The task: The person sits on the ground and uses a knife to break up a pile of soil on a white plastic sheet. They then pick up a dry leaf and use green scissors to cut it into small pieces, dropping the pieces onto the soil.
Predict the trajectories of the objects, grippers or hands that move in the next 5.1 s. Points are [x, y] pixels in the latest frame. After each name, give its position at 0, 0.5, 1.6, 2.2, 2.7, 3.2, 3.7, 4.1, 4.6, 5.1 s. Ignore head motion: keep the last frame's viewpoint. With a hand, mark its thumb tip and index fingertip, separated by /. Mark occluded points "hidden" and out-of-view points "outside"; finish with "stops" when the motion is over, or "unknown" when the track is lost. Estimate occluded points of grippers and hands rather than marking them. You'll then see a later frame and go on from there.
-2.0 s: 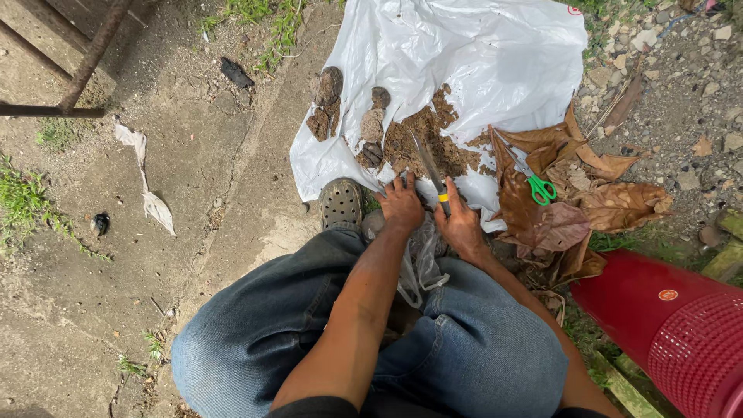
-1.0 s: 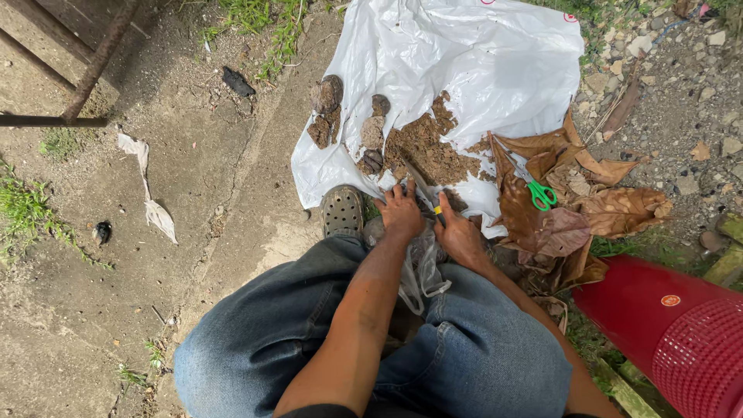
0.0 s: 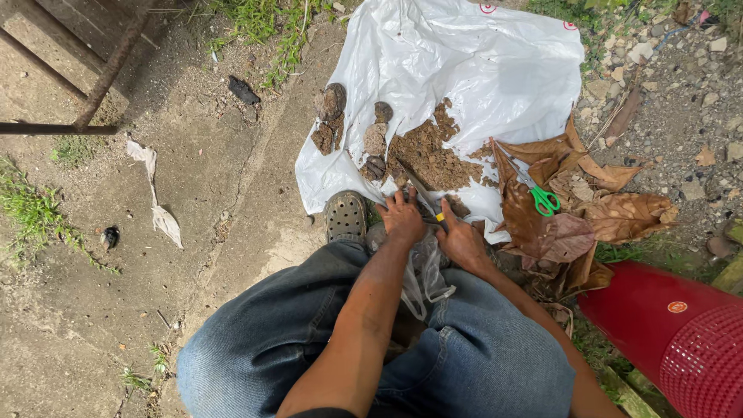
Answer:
garden trowel with black and yellow handle: [428, 202] [438, 198] [460, 196] [433, 195] [434, 189] [434, 182] [439, 186] [445, 184] [458, 178] [453, 174]
left hand: [424, 223]/[410, 184] [423, 220]/[406, 186] [410, 194]/[403, 163] [409, 189]/[403, 174] [410, 189]/[407, 178] [406, 190]/[406, 179] [407, 191]/[409, 181] [410, 190]/[408, 179] [431, 173]/[425, 153] [423, 188]/[424, 160]
right hand: [438, 232]/[447, 196] [446, 227]/[457, 197] [454, 228]/[474, 203] [439, 223]/[451, 194] [441, 217]/[451, 187] [441, 213]/[453, 182] [446, 217]/[457, 185] [448, 214]/[463, 184] [454, 211]/[475, 182] [450, 204]/[470, 177]

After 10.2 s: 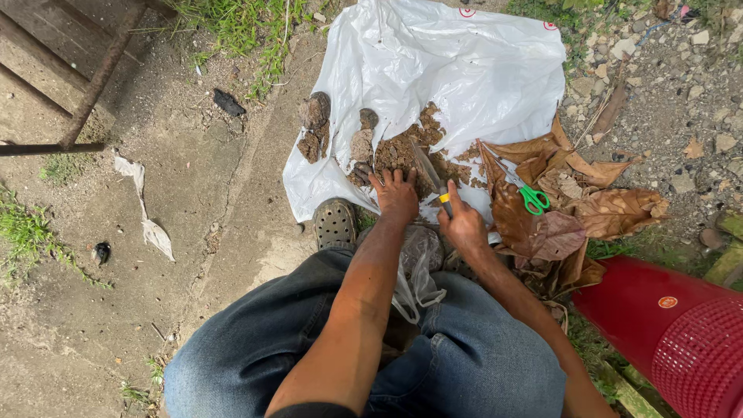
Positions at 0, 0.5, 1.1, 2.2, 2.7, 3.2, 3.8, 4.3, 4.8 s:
garden trowel with black and yellow handle: [437, 181] [438, 178] [435, 185] [436, 182] [435, 185] [441, 189] [451, 186] [447, 191] [446, 191]
left hand: [407, 195]/[408, 166] [409, 192]/[411, 164] [410, 197]/[411, 168] [412, 207]/[403, 169] [412, 203]/[392, 164] [415, 204]/[389, 167] [411, 187]/[416, 169] stops
right hand: [443, 213]/[455, 181] [442, 209]/[456, 179] [442, 215]/[453, 182] [444, 212]/[454, 183] [442, 216]/[451, 184] [450, 218]/[459, 190] [452, 219]/[470, 191] [448, 226]/[466, 196] [446, 225]/[464, 196]

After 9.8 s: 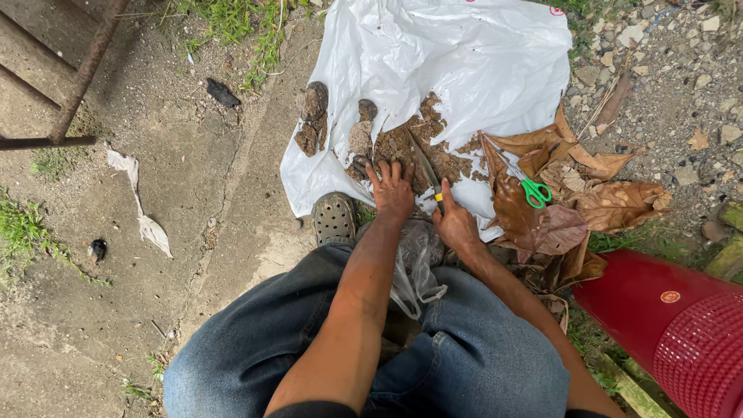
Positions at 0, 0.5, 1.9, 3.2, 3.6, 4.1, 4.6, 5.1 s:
garden trowel with black and yellow handle: [431, 178] [455, 188] [442, 193] [487, 171] [441, 186] [435, 200] [445, 194] [475, 192]
left hand: [403, 192]/[409, 167] [415, 193]/[393, 144] [401, 166]/[402, 146] [389, 115]/[403, 107] [394, 146]/[400, 141] [408, 153]/[409, 146] [394, 139]/[397, 130] [410, 196]/[422, 160]
right hand: [437, 212]/[450, 179] [457, 223]/[473, 193] [450, 229]/[461, 196] [525, 209]/[507, 177] [451, 214]/[460, 187] [440, 227]/[449, 198] [449, 222]/[459, 190] [478, 225]/[492, 199]

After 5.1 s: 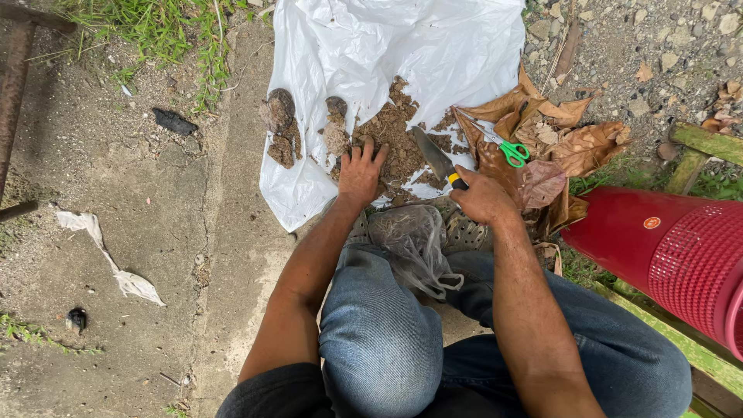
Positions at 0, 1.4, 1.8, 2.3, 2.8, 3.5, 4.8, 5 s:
garden trowel with black and yellow handle: [442, 165] [439, 141] stops
green-handled scissors: [502, 143] [502, 143] [502, 138] [496, 147] [490, 156] [535, 102] [486, 123] [518, 129]
pointed dry brown leaf: [492, 109] [492, 109] [492, 109] [490, 69] [469, 89] [504, 175] [445, 150] [401, 155]
left hand: [380, 185]/[383, 145] [393, 165]/[395, 160] [450, 117]/[458, 108] [465, 113]/[469, 107] [436, 116]/[454, 70] [468, 164]/[489, 113] [429, 156]/[429, 115] [377, 157]/[390, 133]
right hand: [453, 196]/[460, 168] [468, 158]/[464, 156] [514, 161]/[511, 146] [502, 153]/[508, 148] [481, 164]/[490, 148] [497, 121]/[508, 122] [455, 113]/[455, 120] [501, 118]/[463, 109]

